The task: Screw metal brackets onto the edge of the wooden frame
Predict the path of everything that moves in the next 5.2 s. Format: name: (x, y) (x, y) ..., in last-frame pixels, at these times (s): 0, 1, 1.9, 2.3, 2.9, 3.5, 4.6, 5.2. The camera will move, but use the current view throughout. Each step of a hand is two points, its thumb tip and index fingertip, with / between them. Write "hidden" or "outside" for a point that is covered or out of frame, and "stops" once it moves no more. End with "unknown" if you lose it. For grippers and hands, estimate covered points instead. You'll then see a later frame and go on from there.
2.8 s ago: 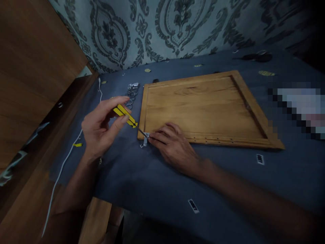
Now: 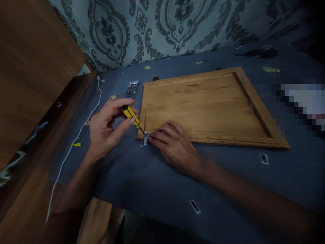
left hand: (136, 120)/(135, 102) (139, 125)/(142, 106) (141, 120)/(140, 104) (135, 120)/(134, 107) (136, 116)/(131, 106) (136, 116)/(131, 106) (137, 119)/(138, 106) (132, 116)/(130, 101)

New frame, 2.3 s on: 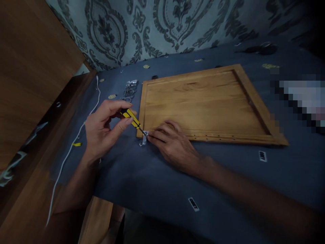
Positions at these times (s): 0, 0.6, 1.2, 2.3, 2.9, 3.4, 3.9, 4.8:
yellow and black screwdriver: (134, 119) (132, 119) (132, 119) (134, 119) (128, 117) (132, 119) (131, 119) (130, 113)
left hand: (133, 119)/(132, 106) (134, 116)/(128, 105) (134, 116)/(129, 106) (135, 118)/(135, 105) (130, 115)/(127, 101) (134, 118)/(133, 105) (132, 119)/(134, 104) (130, 108)/(130, 98)

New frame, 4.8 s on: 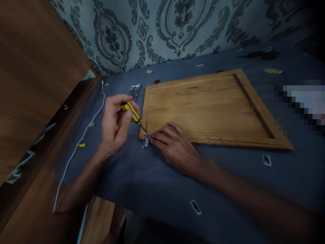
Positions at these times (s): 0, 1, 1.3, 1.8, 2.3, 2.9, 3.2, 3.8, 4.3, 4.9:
yellow and black screwdriver: (134, 115) (134, 121) (135, 120) (142, 118) (141, 118) (140, 119) (141, 118) (136, 116) (138, 118) (139, 120)
left hand: (134, 111)/(134, 101) (130, 118)/(132, 109) (132, 118)/(133, 108) (146, 119)/(148, 105) (143, 119)/(141, 104) (142, 122)/(146, 107) (142, 122)/(146, 106) (137, 116)/(135, 99) (139, 120)/(141, 103) (144, 123)/(144, 109)

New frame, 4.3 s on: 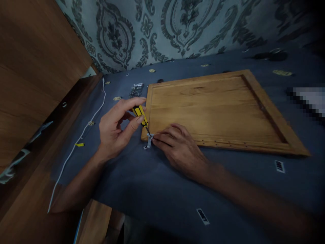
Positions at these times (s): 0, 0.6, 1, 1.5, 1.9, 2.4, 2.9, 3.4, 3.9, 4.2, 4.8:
left hand: (143, 119)/(147, 100) (148, 122)/(150, 107) (146, 120)/(143, 104) (151, 124)/(146, 107) (147, 121)/(149, 107) (146, 121)/(150, 107) (145, 120)/(151, 106) (150, 122)/(149, 108) (147, 120)/(144, 104) (149, 122)/(144, 104) (147, 122)/(144, 98)

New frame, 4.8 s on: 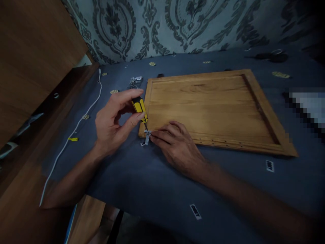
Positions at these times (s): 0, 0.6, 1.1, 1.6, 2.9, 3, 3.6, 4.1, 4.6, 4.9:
left hand: (147, 119)/(146, 92) (149, 122)/(151, 96) (150, 121)/(150, 98) (149, 121)/(146, 100) (147, 116)/(148, 100) (144, 115)/(148, 99) (147, 115)/(149, 100) (146, 116)/(147, 100) (141, 112)/(138, 93) (145, 116)/(143, 99)

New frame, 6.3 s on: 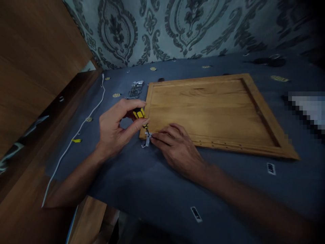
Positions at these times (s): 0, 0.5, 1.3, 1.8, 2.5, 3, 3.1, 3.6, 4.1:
left hand: (148, 120)/(147, 107) (147, 118)/(148, 104) (146, 120)/(148, 108) (148, 121)/(149, 109) (141, 116)/(142, 99) (144, 119)/(145, 103) (144, 118)/(145, 104) (144, 119)/(147, 105) (144, 121)/(148, 106)

